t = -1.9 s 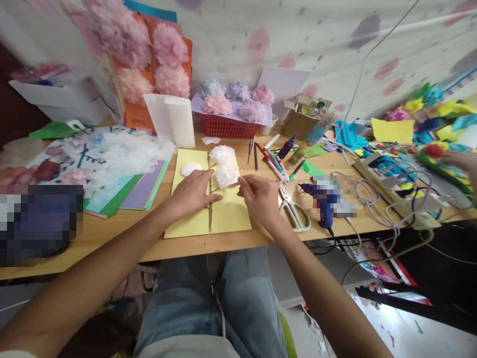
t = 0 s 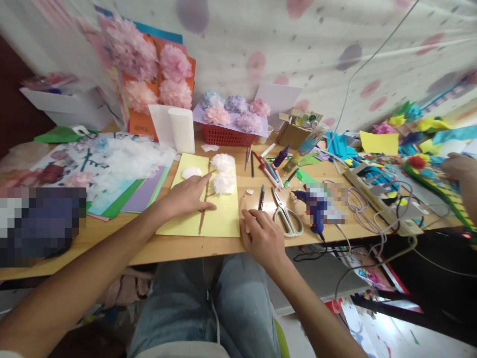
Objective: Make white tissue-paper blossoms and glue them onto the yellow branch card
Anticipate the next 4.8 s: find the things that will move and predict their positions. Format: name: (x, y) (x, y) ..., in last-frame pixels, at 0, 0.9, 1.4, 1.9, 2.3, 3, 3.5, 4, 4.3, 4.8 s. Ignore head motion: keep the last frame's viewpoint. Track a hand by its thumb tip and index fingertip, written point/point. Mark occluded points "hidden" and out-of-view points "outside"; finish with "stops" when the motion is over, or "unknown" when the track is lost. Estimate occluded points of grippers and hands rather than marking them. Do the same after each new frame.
yellow branch card: (203, 197) (199, 190) (198, 185) stops
thin wooden stick: (246, 207) (253, 200) (252, 208) (249, 221) (249, 221) (249, 221) (249, 221) (249, 221) (249, 221) hidden
blue hot glue gun: (314, 204) (314, 204) (314, 204) (314, 204) (314, 204) (314, 204) (314, 204) (328, 201) (258, 211) (240, 207)
left hand: (215, 206)/(213, 178) (202, 239)/(204, 224) (179, 217)/(196, 210) (222, 246)/(228, 246) (175, 223)/(184, 221) (105, 184)/(108, 181) (203, 232)/(206, 221) (213, 242)/(209, 218) (217, 248)/(209, 219) (218, 252)/(210, 217)
right hand: (246, 220)/(241, 212) (261, 207)/(254, 205) (256, 221)/(249, 219) (252, 190)/(248, 194) (284, 226)/(281, 224) (277, 263)/(275, 273) (314, 216)/(320, 213) (314, 208)/(316, 213) (251, 218)/(254, 224) (236, 213)/(235, 210)

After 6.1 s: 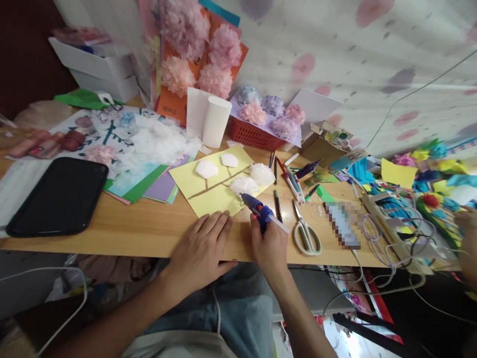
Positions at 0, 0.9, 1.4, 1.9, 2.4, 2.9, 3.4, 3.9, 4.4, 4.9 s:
blue hot glue gun: (259, 210) (258, 209) (257, 210) (254, 211) (253, 210) (255, 213) (261, 216) (299, 225) (315, 220) (332, 224)
right hand: (256, 217)/(253, 213) (255, 218)/(252, 216) (255, 219)/(252, 217) (252, 220)/(249, 218) (252, 218)/(249, 216) (253, 221)/(250, 218) (260, 224)/(257, 223) (292, 233)/(285, 235) (309, 223)/(305, 229) unknown

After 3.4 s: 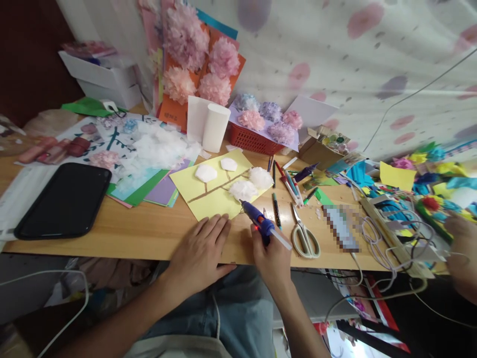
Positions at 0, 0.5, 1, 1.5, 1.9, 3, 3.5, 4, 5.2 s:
blue hot glue gun: (259, 219) (295, 228) (312, 223) (329, 227) (341, 229) (335, 214) (333, 204) (333, 216) (346, 226)
left hand: (236, 263)/(231, 223) (236, 263)/(230, 226) (232, 260)/(230, 227) (231, 260)/(228, 227) (234, 262)/(234, 231) (234, 260)/(236, 230) (234, 260)/(236, 231) (234, 260)/(236, 231) (140, 177)/(137, 170)
right hand: (257, 227)/(255, 226) (288, 235)/(282, 237) (306, 226)/(303, 231) unknown

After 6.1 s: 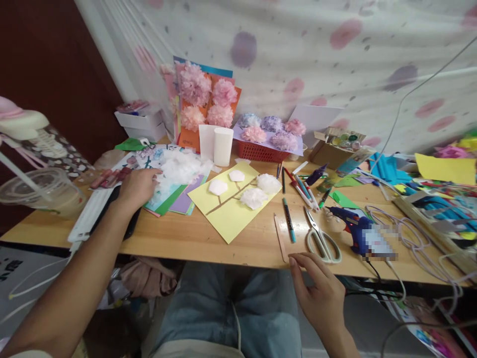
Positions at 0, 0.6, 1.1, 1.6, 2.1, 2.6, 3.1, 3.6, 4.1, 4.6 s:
small white tissue piece: hidden (134, 165) (234, 217) (245, 226) (242, 228) (245, 234) (248, 235) (250, 229) (249, 235) (247, 237)
right hand: (294, 261)/(290, 261) (291, 259)/(287, 260) (242, 228)/(241, 224) (249, 226)/(247, 227) (252, 235)/(244, 230) (257, 232)/(253, 227) (250, 233)/(251, 234) (252, 231)/(252, 230) (258, 240)/(248, 235) (248, 235)/(248, 240)

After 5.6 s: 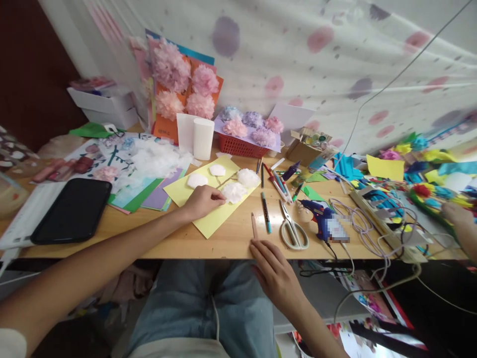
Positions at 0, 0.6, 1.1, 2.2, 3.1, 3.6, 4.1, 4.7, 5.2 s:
thin wooden stick: (254, 228) (245, 208) (240, 201) (232, 192) (247, 220) stops
small white tissue piece: hidden hidden hidden hidden hidden (136, 169) (232, 236) (237, 236) (233, 239)
left hand: (224, 202)/(225, 203) (224, 198)/(225, 199) (224, 198)/(225, 198) (224, 198)/(224, 203) (142, 167)/(145, 172) (134, 171)/(136, 172) (231, 239)/(231, 244) (236, 239)/(237, 235) (234, 234)/(233, 233)
right hand: (254, 267)/(247, 247) (254, 213)/(250, 209) (246, 204)/(241, 202) (238, 188)/(233, 193) (252, 239)/(242, 229) (245, 242)/(242, 231) (232, 239)/(233, 231) (242, 237)/(242, 237) (243, 247)/(236, 246)

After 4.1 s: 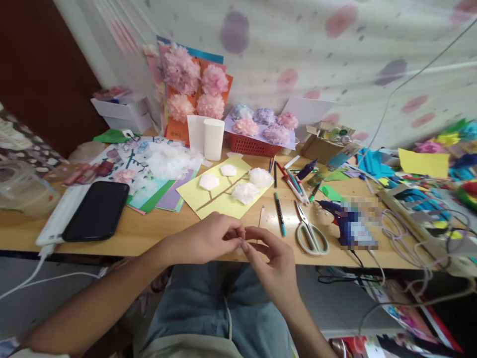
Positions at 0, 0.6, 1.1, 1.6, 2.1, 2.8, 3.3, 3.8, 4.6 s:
small white tissue piece: (244, 240) (249, 240) (245, 243) (246, 243) (246, 249) (249, 237) (248, 245) (246, 245) (250, 241)
left hand: (243, 243)/(242, 248) (248, 243)/(249, 239) (245, 238)/(244, 237) (250, 240)/(249, 234) (248, 238)/(252, 232) (252, 242)/(249, 225) (253, 243)/(249, 230) (247, 243)/(248, 242) (253, 244)/(252, 244)
right hand: (244, 243)/(244, 234) (255, 241)/(254, 241) (255, 251)/(248, 251) (258, 257)/(244, 250) (250, 244)/(250, 243) (250, 245)/(252, 241) (249, 242)/(249, 242) (250, 245)/(249, 247) (250, 242)/(250, 245)

